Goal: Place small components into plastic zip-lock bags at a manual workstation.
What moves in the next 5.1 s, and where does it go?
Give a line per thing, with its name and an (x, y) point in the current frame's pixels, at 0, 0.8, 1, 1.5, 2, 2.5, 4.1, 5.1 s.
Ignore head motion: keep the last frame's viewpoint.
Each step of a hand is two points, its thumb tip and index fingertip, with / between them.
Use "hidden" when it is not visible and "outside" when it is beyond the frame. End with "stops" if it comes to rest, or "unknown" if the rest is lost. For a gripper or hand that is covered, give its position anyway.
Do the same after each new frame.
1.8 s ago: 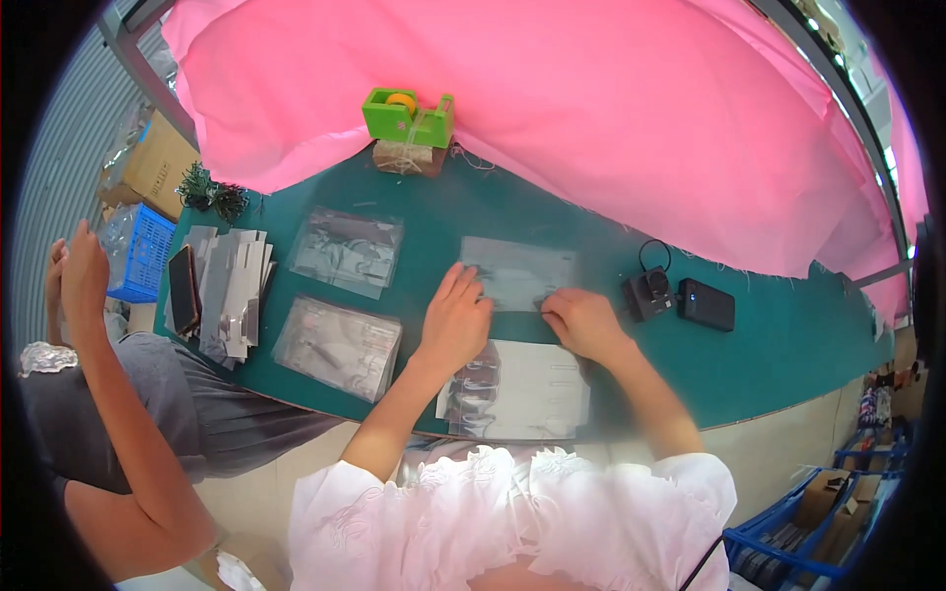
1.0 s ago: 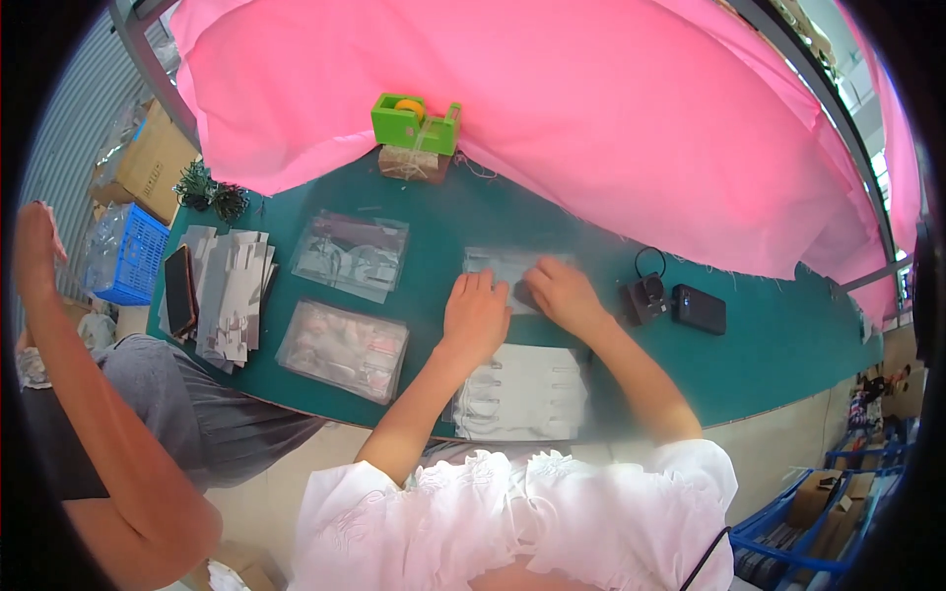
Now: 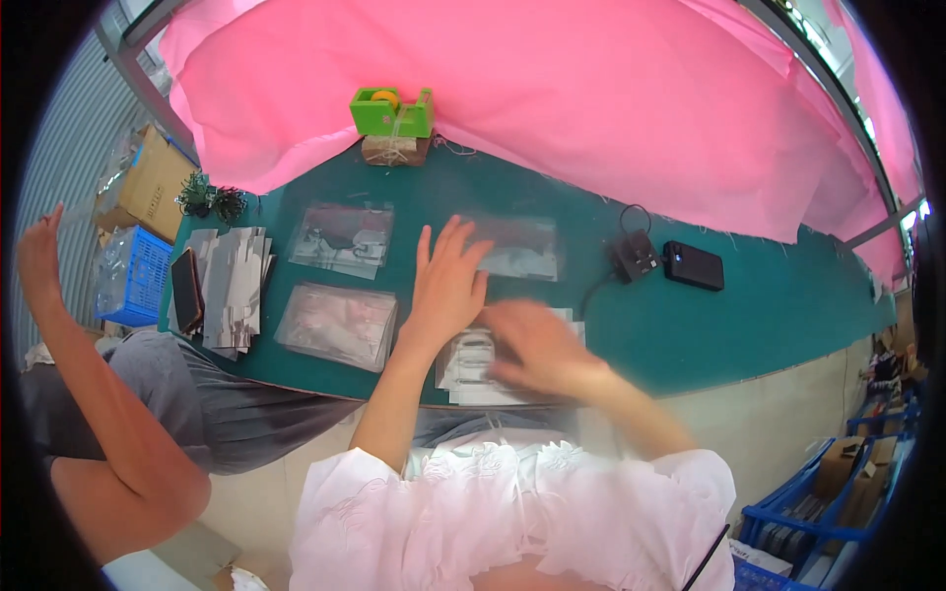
clear plastic bag: hidden (509, 355) (509, 355) (507, 356) (496, 353) (499, 360) (475, 193) (497, 212)
left hand: (485, 274)/(489, 245) (455, 277)/(461, 256) (454, 270)/(460, 249) (426, 280)/(432, 259) (418, 330)/(423, 310) (487, 399)/(500, 385) (495, 188)/(482, 157) (512, 198)/(514, 170)
right hand: (497, 360)/(486, 307) (507, 385)/(503, 370) (503, 391)/(514, 382) (515, 409)/(499, 382) (513, 380)/(509, 376) (514, 359)/(528, 366) (517, 180)/(496, 131) (528, 189)/(523, 165)

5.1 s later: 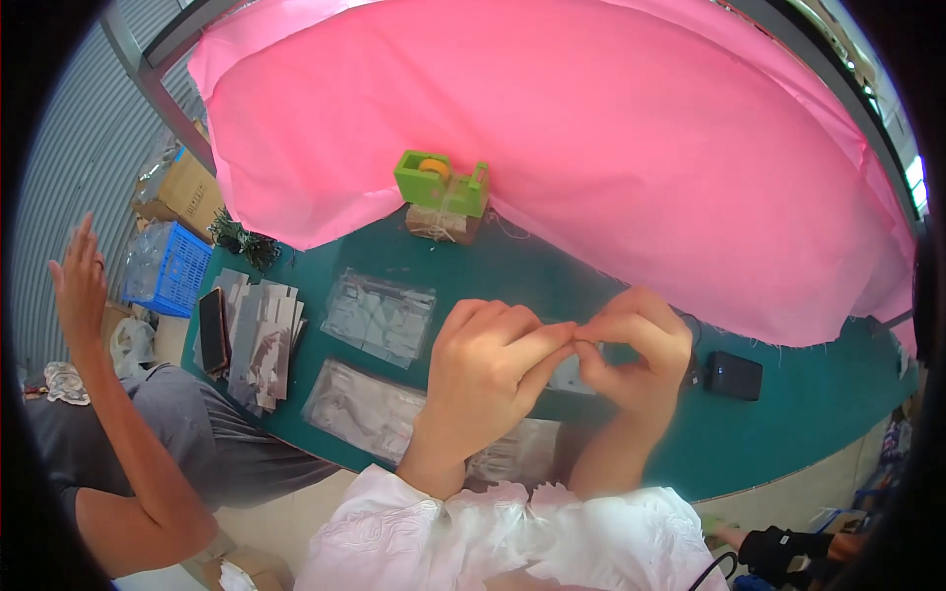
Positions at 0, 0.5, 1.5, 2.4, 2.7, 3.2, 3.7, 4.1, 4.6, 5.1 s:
clear plastic bag: (544, 362) (562, 346) (571, 343) (553, 336) (537, 350) (530, 350) (540, 351) (551, 352) (578, 346) (590, 350)
left hand: (563, 354)/(570, 324) (561, 343)/(554, 331) (545, 327)/(548, 310) (565, 331)/(591, 276) (574, 357)/(598, 279) (577, 347)/(582, 293) (583, 349)/(586, 322) (586, 344)/(596, 317) (593, 341)/(600, 314) (592, 353)/(597, 327)
right hand: (582, 341)/(582, 325) (598, 335)/(600, 319) (644, 315)/(650, 311) (592, 332)/(619, 310) (590, 354)/(627, 332) (596, 344)/(590, 311) (599, 340)/(600, 322) (616, 333)/(619, 317) (638, 320)/(644, 306) (653, 318)/(656, 307)

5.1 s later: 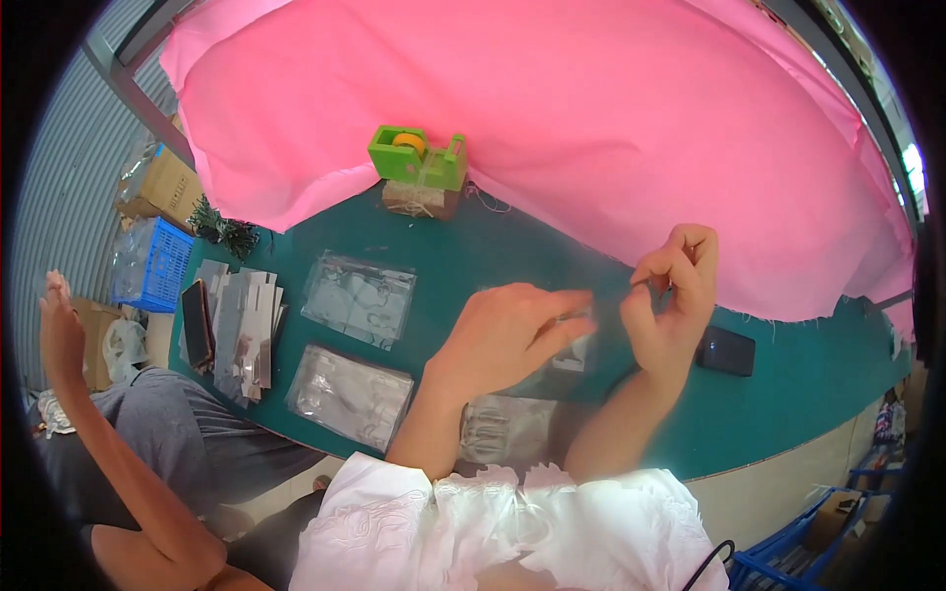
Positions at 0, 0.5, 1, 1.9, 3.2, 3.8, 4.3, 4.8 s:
clear plastic bag: (576, 325) (585, 320) (601, 321) (603, 322) (535, 295) (523, 307) (532, 316) (551, 319)
left hand: (578, 328)/(584, 301) (575, 328)/(578, 308) (573, 334)/(578, 308) (546, 334)/(551, 315) (551, 319)/(569, 246) (552, 310)/(561, 243) (554, 316)/(565, 291) (555, 320)/(564, 289)
right hand: (642, 291)/(645, 280) (660, 285)/(664, 277) (679, 278)/(679, 276) (688, 274)/(687, 274) (585, 294)/(597, 279) (583, 311)/(567, 277) (584, 304)/(580, 288) (605, 295)/(599, 285)

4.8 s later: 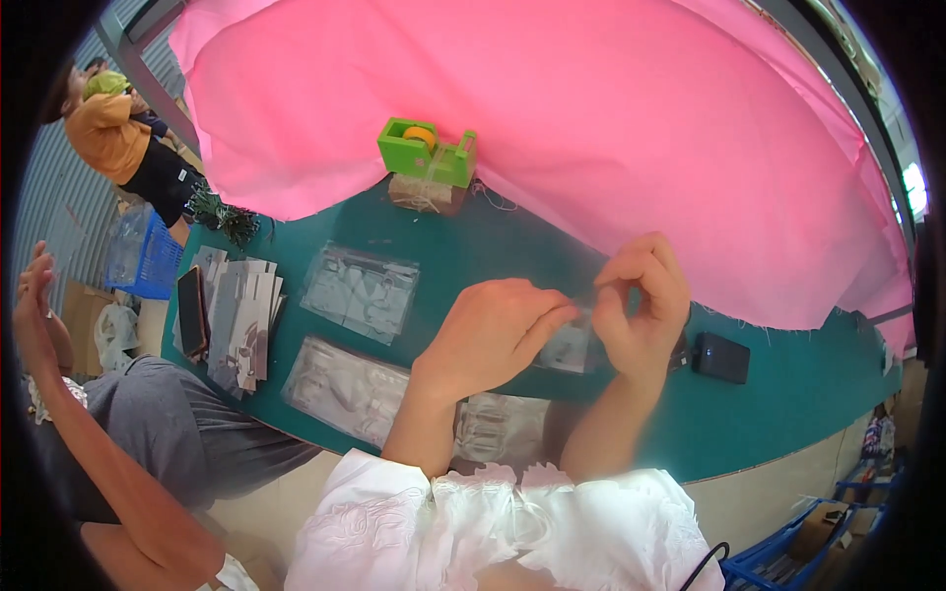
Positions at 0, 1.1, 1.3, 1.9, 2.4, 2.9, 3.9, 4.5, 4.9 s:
clear plastic bag: (559, 318) (567, 291) (529, 281) (515, 311) (506, 314) (520, 313) (567, 341) (579, 338) (585, 337)
left hand: (562, 319)/(571, 288) (534, 279)/(545, 236) (495, 259)/(496, 209) (560, 301)/(578, 237) (560, 309)/(577, 257) (561, 303)/(569, 279) (586, 325)/(594, 295) (595, 323)/(600, 292) (594, 329)/(600, 297)
right hand: (613, 295)/(608, 285) (663, 275)/(658, 268) (612, 305)/(592, 291) (583, 296)/(603, 281) (579, 307)/(578, 277) (582, 290)/(582, 276) (624, 284)/(624, 278) (648, 277)/(649, 274) (652, 272)/(655, 271)

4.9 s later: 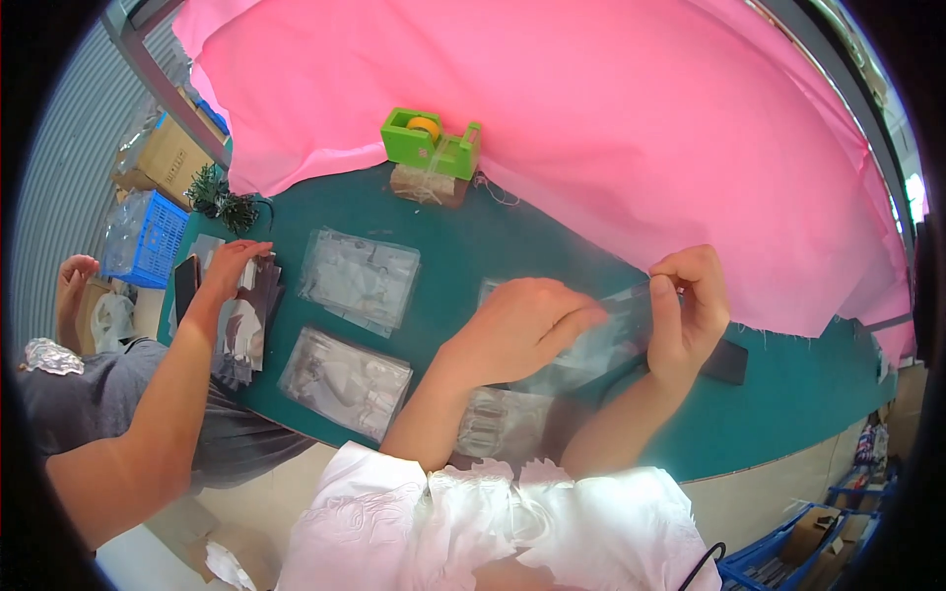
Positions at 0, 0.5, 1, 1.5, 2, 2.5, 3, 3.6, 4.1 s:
clear plastic bag: (585, 335) (590, 337) (596, 334) (611, 334) (619, 334) (615, 329) (545, 314) (525, 338) (529, 342)
left hand: (595, 327)/(601, 295) (590, 331)/(596, 312) (590, 328)/(593, 306) (584, 319)/(584, 312) (581, 331)/(591, 290) (573, 323)/(583, 297) (504, 333)/(516, 329) (497, 376)/(498, 362) (497, 377)/(503, 362)
right hand: (656, 272)/(659, 272) (667, 277)/(667, 277) (678, 273)/(680, 276) (698, 274)/(697, 279) (711, 279)/(709, 281) (717, 280)/(716, 283) (587, 357)/(588, 336) (560, 383)/(562, 358) (573, 331)/(575, 314)

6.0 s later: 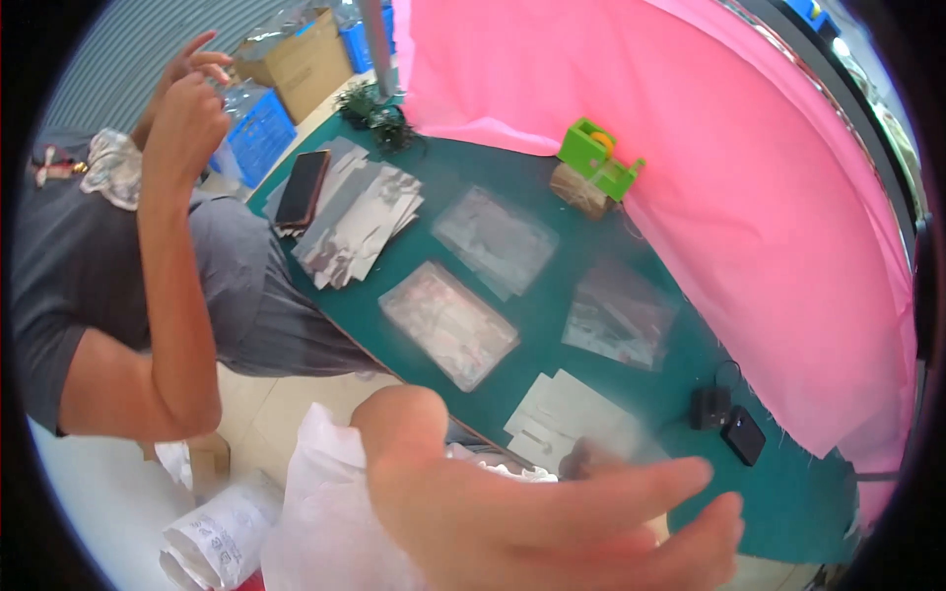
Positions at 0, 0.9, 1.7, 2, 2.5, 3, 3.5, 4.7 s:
clear plastic bag: (576, 428) (598, 434) (597, 430) (592, 430) (732, 374) (703, 320) (698, 295) (705, 299)
left hand: (640, 466)/(680, 477) (560, 414)/(580, 403) (552, 438)/(570, 384) (549, 448)/(569, 373) (564, 426)/(590, 369) (674, 322)/(697, 273) (657, 313)/(683, 277) (659, 324)/(663, 308)
right hand: (581, 491)/(580, 466) (571, 453)/(572, 444) (541, 445)/(541, 438) (551, 433)/(549, 430) (744, 386)/(738, 391) (708, 320)/(712, 308) (677, 322)/(688, 295) (708, 327)/(714, 316)

